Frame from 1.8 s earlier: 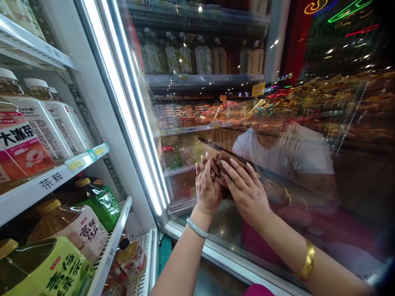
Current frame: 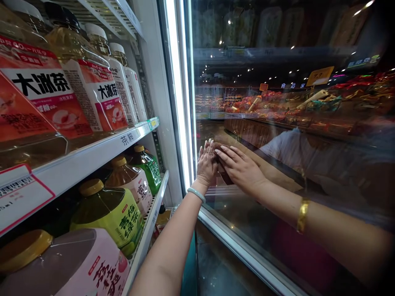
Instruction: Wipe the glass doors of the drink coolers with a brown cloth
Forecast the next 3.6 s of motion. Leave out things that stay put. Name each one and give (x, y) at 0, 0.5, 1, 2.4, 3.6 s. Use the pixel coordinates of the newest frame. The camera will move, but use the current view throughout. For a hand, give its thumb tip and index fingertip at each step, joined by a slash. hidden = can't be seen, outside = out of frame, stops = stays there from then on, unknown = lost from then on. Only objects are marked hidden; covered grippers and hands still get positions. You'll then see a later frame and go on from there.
brown cloth: (221, 163) (213, 162) (229, 182) outside hidden
glass door of the white tea cooler: (284, 123) (284, 123) (284, 123) (284, 123) outside
left hand: (216, 157)/(214, 140) (210, 161)/(206, 148) (224, 189)/(221, 173) outside unknown
right hand: (223, 163)/(213, 151) (213, 164)/(206, 156) (234, 195)/(224, 183) outside unknown

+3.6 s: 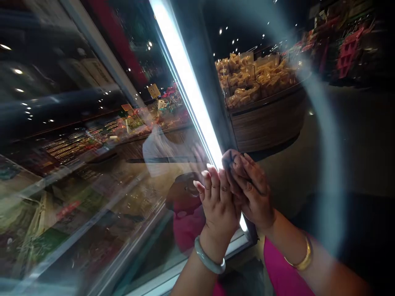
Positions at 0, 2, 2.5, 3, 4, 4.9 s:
brown cloth: (232, 166) hidden (194, 72) outside hidden hidden

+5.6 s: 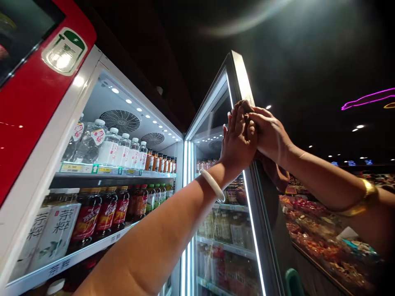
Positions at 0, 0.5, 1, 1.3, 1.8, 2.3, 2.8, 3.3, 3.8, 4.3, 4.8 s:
brown cloth: (247, 113) (194, 125) (92, 192) (27, 256) (41, 276) outside (71, 286) (57, 288) (75, 272) (89, 260) (110, 223)
glass door of the white tea cooler: (225, 214) (203, 238) outside (136, 284) (136, 249) (132, 223) stops
left hand: (250, 121)/(244, 105) (199, 148)/(194, 123) unknown
right hand: (243, 126)/(237, 118) (197, 145)/(185, 138) (96, 220)/(75, 208) outside outside/(30, 286) outside/(35, 295) (90, 286)/(76, 266) (84, 293)/(89, 259) (97, 271)/(102, 243) (113, 244)/(107, 232) (120, 220)/(113, 210)

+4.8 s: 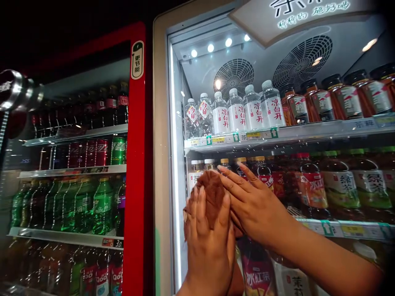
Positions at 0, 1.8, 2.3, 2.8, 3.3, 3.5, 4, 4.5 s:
brown cloth: (210, 201) (242, 92) (250, 96) (256, 97) (261, 96) (293, 97) (296, 106) (299, 104)
left hand: (217, 218)/(224, 193) (216, 54)/(211, 34) (236, 71)/(233, 55) (237, 80)/(236, 60) (239, 88)/(242, 68) (239, 89)/(242, 69) (242, 91)/(253, 66) (249, 92)/(262, 66)
right hand: (224, 203)/(212, 186) (233, 78)/(226, 62) (233, 80)/(228, 74) (245, 79)/(242, 73) (250, 82)/(243, 75) (273, 88)/(265, 79) (281, 100)/(272, 91) (288, 98)/(275, 86)

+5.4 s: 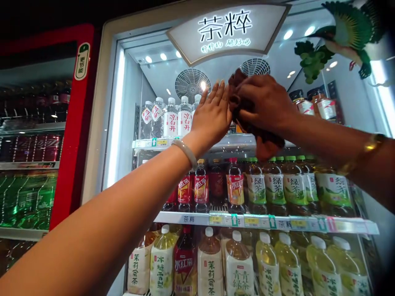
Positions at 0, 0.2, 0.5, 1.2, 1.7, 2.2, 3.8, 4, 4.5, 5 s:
brown cloth: (250, 117) (282, 107) (272, 123) (326, 110) (357, 104) (376, 129) (362, 174) (319, 183) (292, 179) (288, 183)
left hand: (229, 108)/(231, 85) (231, 109)/(236, 87) (238, 108)/(240, 86) (303, 108)/(302, 80) (327, 109)/(327, 82) (348, 126)/(345, 98) (298, 172)/(297, 144) (294, 181)/(291, 153) (299, 210)/(279, 168) (303, 205)/(297, 173)
right hand: (241, 108)/(235, 99) (262, 102)/(259, 92) (259, 115)/(251, 107) (313, 101)/(302, 88) (349, 98)/(342, 89) (360, 123)/(354, 113) (341, 166)/(349, 161) (303, 185)/(305, 177) (296, 186)/(276, 164) (315, 179)/(305, 155)

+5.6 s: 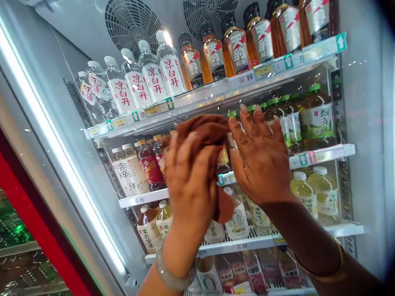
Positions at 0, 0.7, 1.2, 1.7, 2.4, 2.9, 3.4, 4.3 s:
brown cloth: (201, 152) (212, 145) (209, 158) (185, 168) (119, 180) (150, 191) (147, 203) (132, 239)
left hand: (210, 163)/(218, 143) (235, 165)/(230, 142) (221, 183)/(223, 161) (190, 187)/(193, 168) (138, 200)/(130, 180) (153, 210)/(149, 193) (151, 224)/(143, 209) (141, 252)/(131, 240)
right hand: (233, 149)/(229, 113) (239, 145)/(234, 116) (237, 146)/(233, 116) (245, 144)/(250, 120) (177, 189)/(161, 167) (173, 196)/(153, 179) (159, 215)/(150, 194) (158, 232)/(147, 219)

